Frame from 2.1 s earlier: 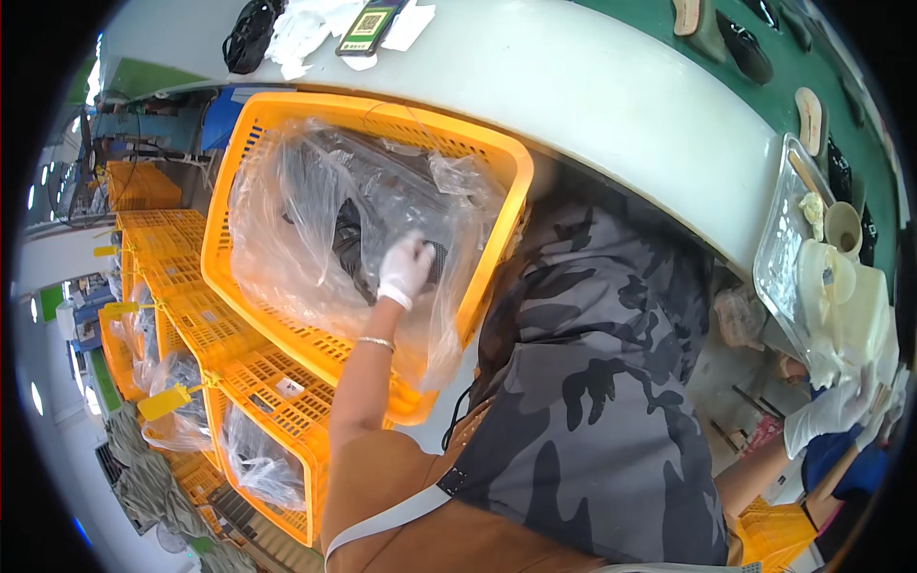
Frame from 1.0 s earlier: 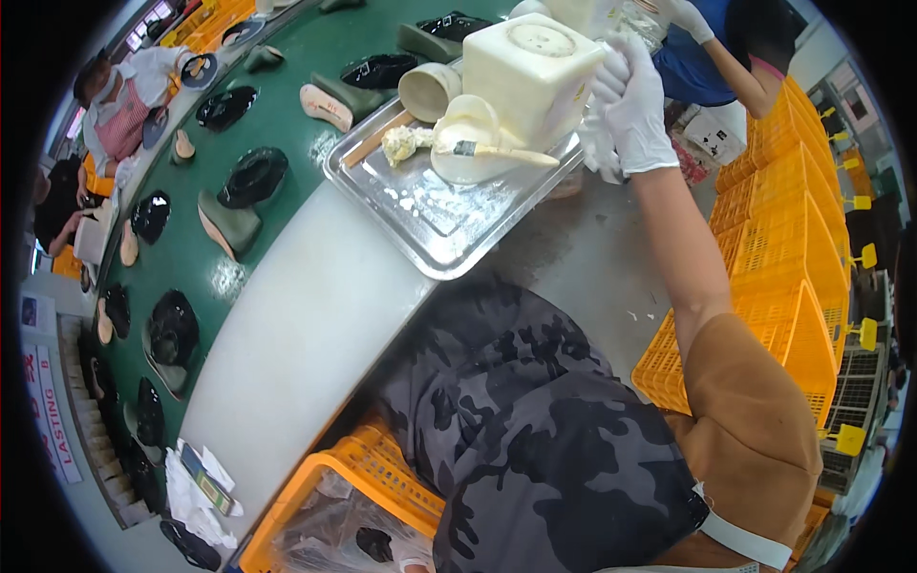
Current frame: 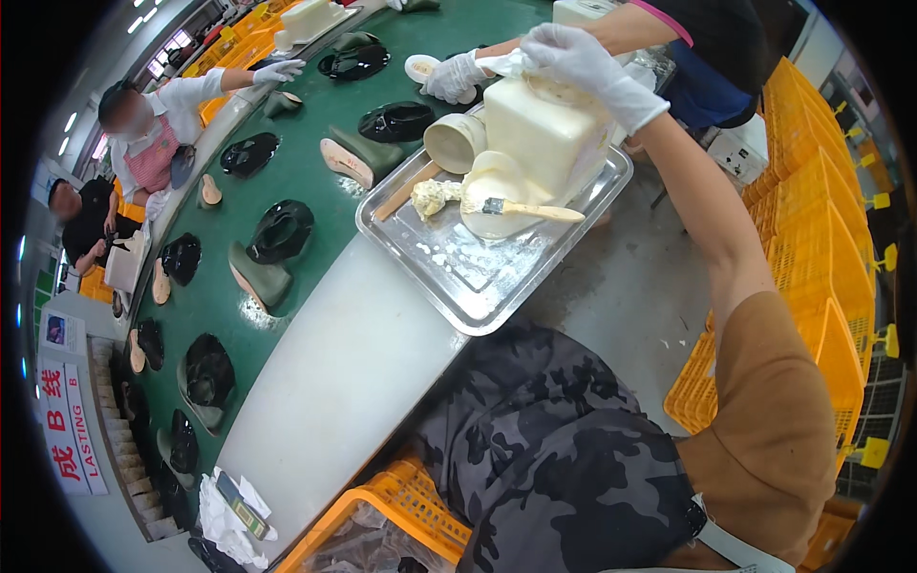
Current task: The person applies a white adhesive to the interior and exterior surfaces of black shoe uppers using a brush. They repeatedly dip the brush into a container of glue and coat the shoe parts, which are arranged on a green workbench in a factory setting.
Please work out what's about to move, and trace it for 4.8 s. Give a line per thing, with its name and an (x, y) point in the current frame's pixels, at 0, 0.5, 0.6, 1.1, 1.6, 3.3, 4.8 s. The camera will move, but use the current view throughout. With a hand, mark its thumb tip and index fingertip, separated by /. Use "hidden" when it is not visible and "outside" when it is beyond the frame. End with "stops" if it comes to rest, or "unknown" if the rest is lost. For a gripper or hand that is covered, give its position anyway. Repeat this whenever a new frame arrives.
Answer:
white wiping cloth: (516, 63) (536, 61) stops
wooden glue brush: (526, 209) (526, 209) (526, 209) (526, 209) (526, 208) (525, 243) (533, 201)
glossy black shoe upper: (394, 122) (394, 122) (394, 122) (394, 122) (394, 122) (394, 122) (380, 143)
right hand: (528, 42)/(526, 40) (606, 41)/(604, 28) (622, 60)/(617, 49) (560, 231)/(553, 206) (545, 215)/(547, 204) (563, 229)/(558, 208) (628, 122)/(624, 81)

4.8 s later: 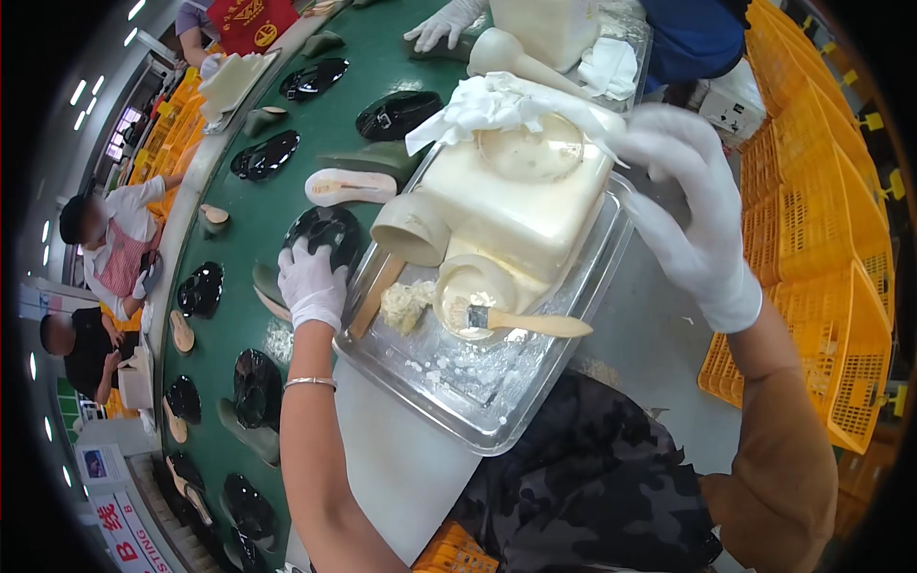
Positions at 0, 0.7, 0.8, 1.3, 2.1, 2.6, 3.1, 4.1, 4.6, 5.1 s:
white wiping cloth: (487, 107) (506, 76) (518, 119) (394, 443) (436, 460) (503, 465) (491, 72) (440, 130) (439, 120) (420, 265)
glossy black shoe upper: (325, 238) (276, 395) (330, 457) (435, 501) (442, 507) (429, 522) (309, 404) (289, 311) stops
left hand: (338, 271)/(327, 249) (312, 506)/(290, 498) (360, 551)/(340, 542) outside/(416, 568) (452, 570)/(417, 569) outside (342, 478)/(306, 486) (338, 345)/(314, 336) (453, 484)/(440, 481) (459, 511)/(443, 507)
right hand: (635, 194)/(626, 134) (548, 90)/(533, 56) (570, 134)/(554, 94) (413, 434)/(387, 427) (476, 461)/(445, 454) (523, 426)/(509, 425) (518, 68)/(506, 49) (497, 120)/(476, 100) (499, 106)/(486, 73) (471, 228)/(443, 210)

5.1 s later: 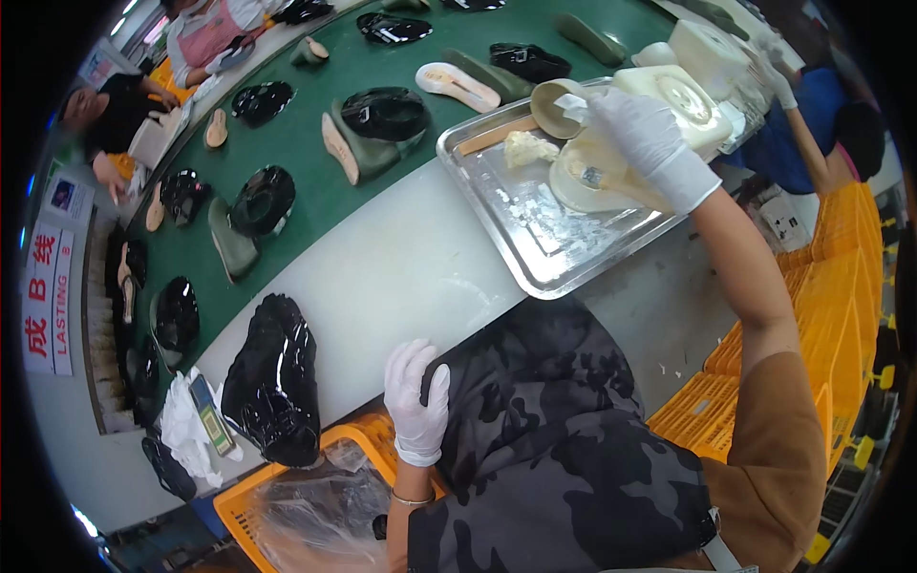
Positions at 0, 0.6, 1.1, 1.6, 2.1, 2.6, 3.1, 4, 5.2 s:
white wiping cloth: (576, 106) (684, 193) (660, 213) stops
wooden glue brush: (616, 185) (616, 185) (616, 185) (616, 185) (626, 184) (618, 181) (630, 174) (683, 155) (647, 169)
glossy black shoe upper: hidden hidden hidden (275, 388) (244, 427) (177, 468) (338, 333) (549, 286) (525, 293)
left hand: (442, 367)/(432, 350) (403, 383)/(394, 366) (297, 429)/(286, 412) (283, 430)/(262, 400) (248, 463)/(209, 445) (199, 496)/(167, 476) (326, 364)/(313, 313) (525, 278)/(549, 261) (520, 297)/(519, 278)
right hand: (603, 124)/(594, 99) (696, 199)/(694, 190) (693, 201)/(695, 183) (730, 185)/(726, 165) (659, 206)/(661, 175) (653, 178)/(647, 156) (640, 177)/(629, 163) (671, 162)/(666, 140) (651, 159)/(643, 152)

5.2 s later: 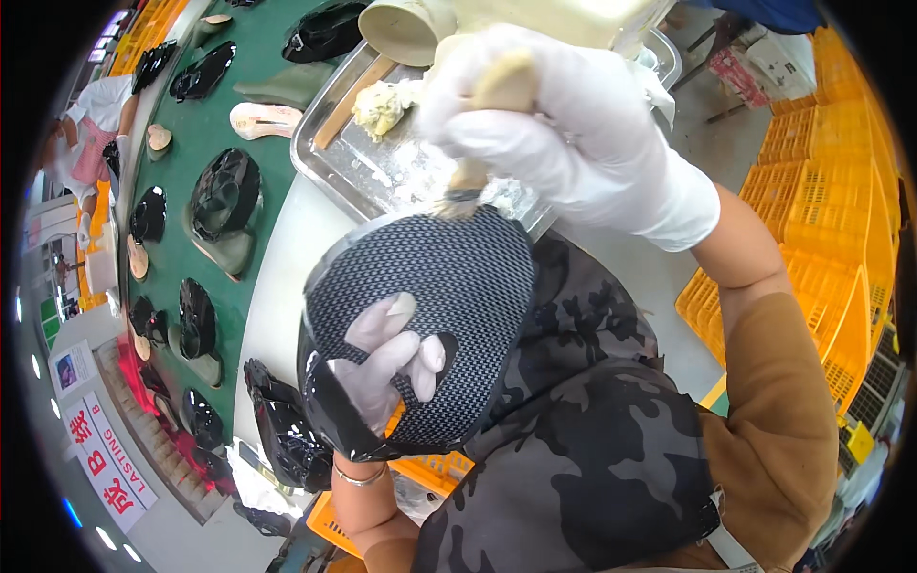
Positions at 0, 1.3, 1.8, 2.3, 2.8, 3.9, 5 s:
wooden glue brush: (484, 129) (539, 156) (575, 173) (551, 174) (536, 220) (591, 357) (607, 268)
glossy black shoe upper: (415, 329) (390, 343) (380, 353) (377, 356) (357, 359) (399, 312) (428, 349)
left hand: (407, 343)/(406, 310) (376, 365)/(362, 329) (375, 372)/(340, 333) (385, 380)/(351, 348) (367, 380)/(337, 354) (306, 366)/(334, 287) (365, 374)/(364, 327)
right hand: (463, 129)/(447, 119) (607, 86)/(564, 74) (656, 158)/(613, 124) (657, 126)/(633, 95) (594, 173)/(590, 146) (584, 379)/(585, 317) (661, 244)/(661, 201)

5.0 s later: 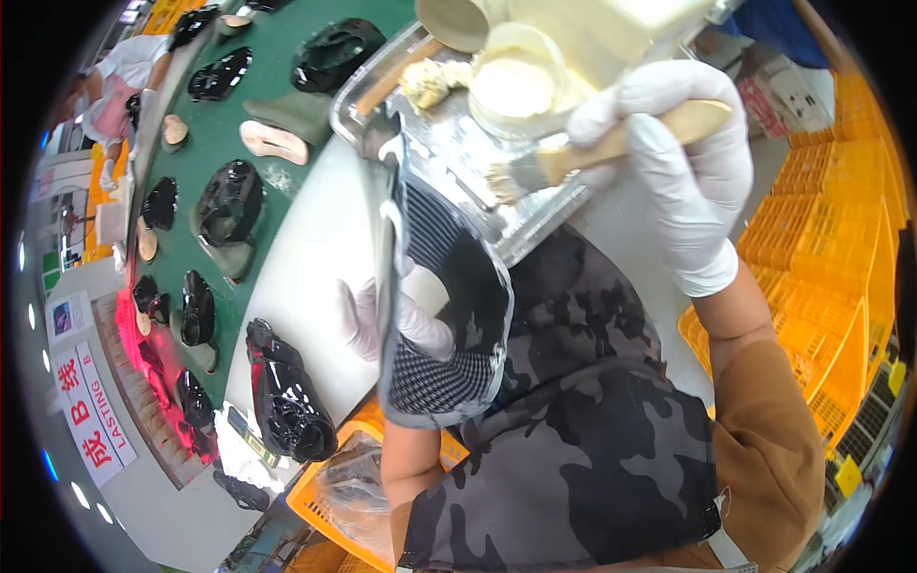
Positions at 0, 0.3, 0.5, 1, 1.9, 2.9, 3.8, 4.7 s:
white wiping cloth: (653, 102) (653, 102) (653, 102) (656, 153) (652, 224) (545, 236) (676, 109) (676, 109)
wooden glue brush: (602, 148) outside outside (597, 103) (625, 108) stops
glossy black shoe upper: (437, 279) (413, 242) (408, 251) (391, 265) (434, 330) (406, 330) (353, 279) (328, 90)
left hand: (372, 293)/(377, 256) (372, 294)/(349, 266) (367, 303)/(357, 279) (371, 312)/(364, 287) (408, 373)/(409, 354) (378, 383)/(376, 397) (362, 339)/(323, 308) (369, 237)/(316, 213)
right hand: (640, 117)/(635, 87) outside outside (630, 113)/(638, 82) (669, 204)/(666, 184) (548, 235)/(546, 229) (753, 131)/(756, 111) (367, 127)/(381, 10)

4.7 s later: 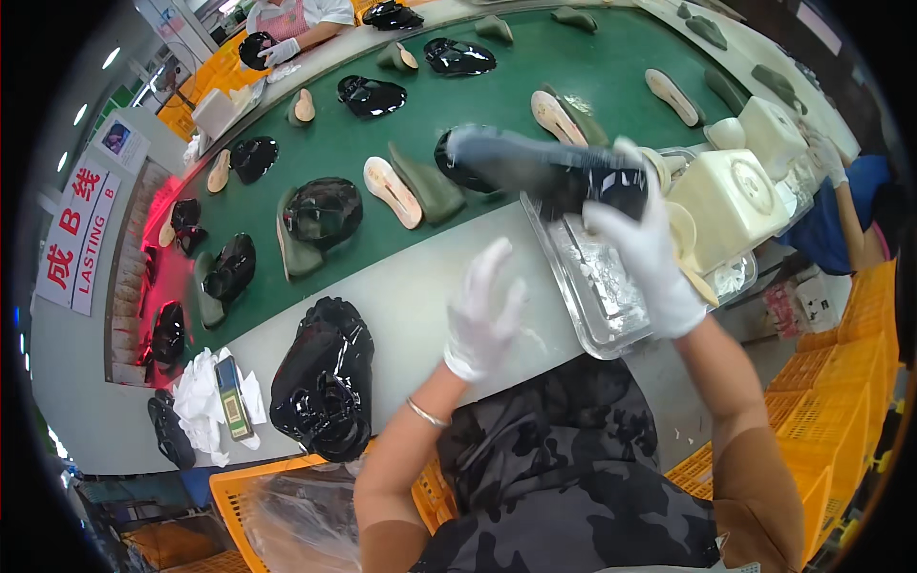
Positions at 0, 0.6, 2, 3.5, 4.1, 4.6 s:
glossy black shoe upper: (552, 172) (596, 83) (598, 101) (589, 121) stops
left hand: (516, 285)/(500, 243) (483, 249)/(466, 222) (488, 249)/(472, 222) (486, 245)/(470, 220) (475, 254)/(462, 225) (402, 387)/(394, 354)
right hand: (588, 211)/(617, 150) (598, 101)/(631, 69) (631, 100)/(629, 115) (606, 68)/(607, 67) (741, 263)/(753, 252) (716, 284)/(722, 279)

